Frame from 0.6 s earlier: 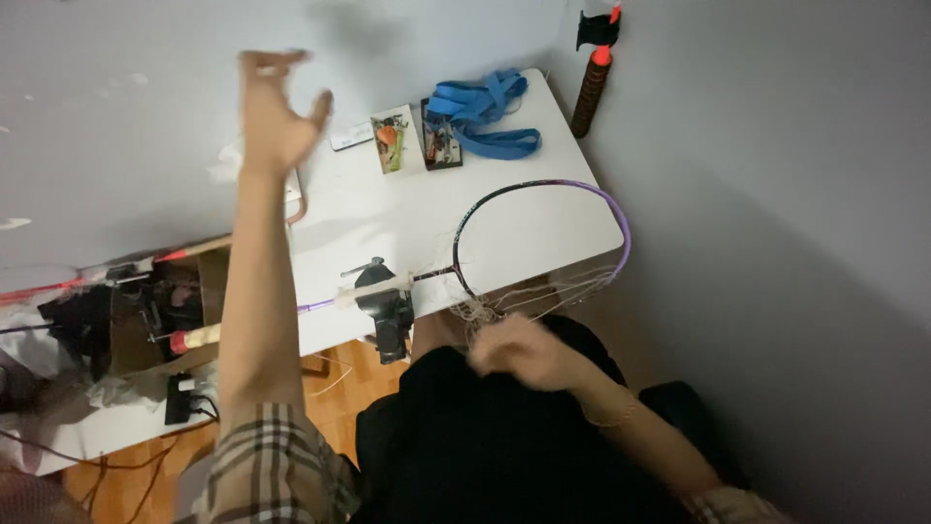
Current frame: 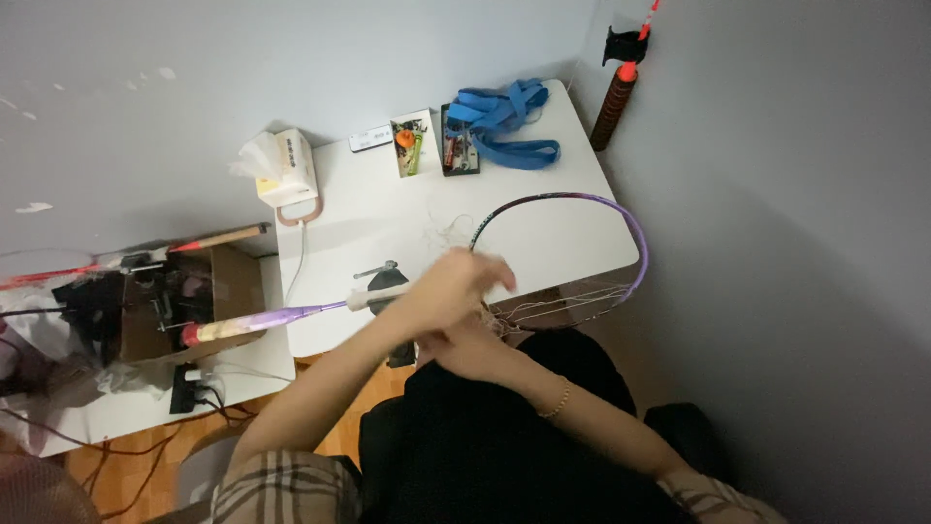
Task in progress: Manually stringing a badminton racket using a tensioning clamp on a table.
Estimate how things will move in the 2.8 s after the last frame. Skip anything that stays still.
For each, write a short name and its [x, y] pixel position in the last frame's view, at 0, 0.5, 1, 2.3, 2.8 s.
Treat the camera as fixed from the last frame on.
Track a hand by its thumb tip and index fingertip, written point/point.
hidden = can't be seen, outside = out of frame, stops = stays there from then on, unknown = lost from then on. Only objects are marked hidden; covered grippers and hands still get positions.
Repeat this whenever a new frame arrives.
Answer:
left hand: [490, 298]/[505, 293] [328, 100]/[346, 125] [248, 78]/[280, 96] [450, 245]/[465, 244] [356, 127]/[376, 114]
right hand: [422, 338]/[418, 335] [634, 295]/[635, 298] [698, 294]/[691, 284] [379, 344]/[368, 316] [644, 295]/[642, 314]

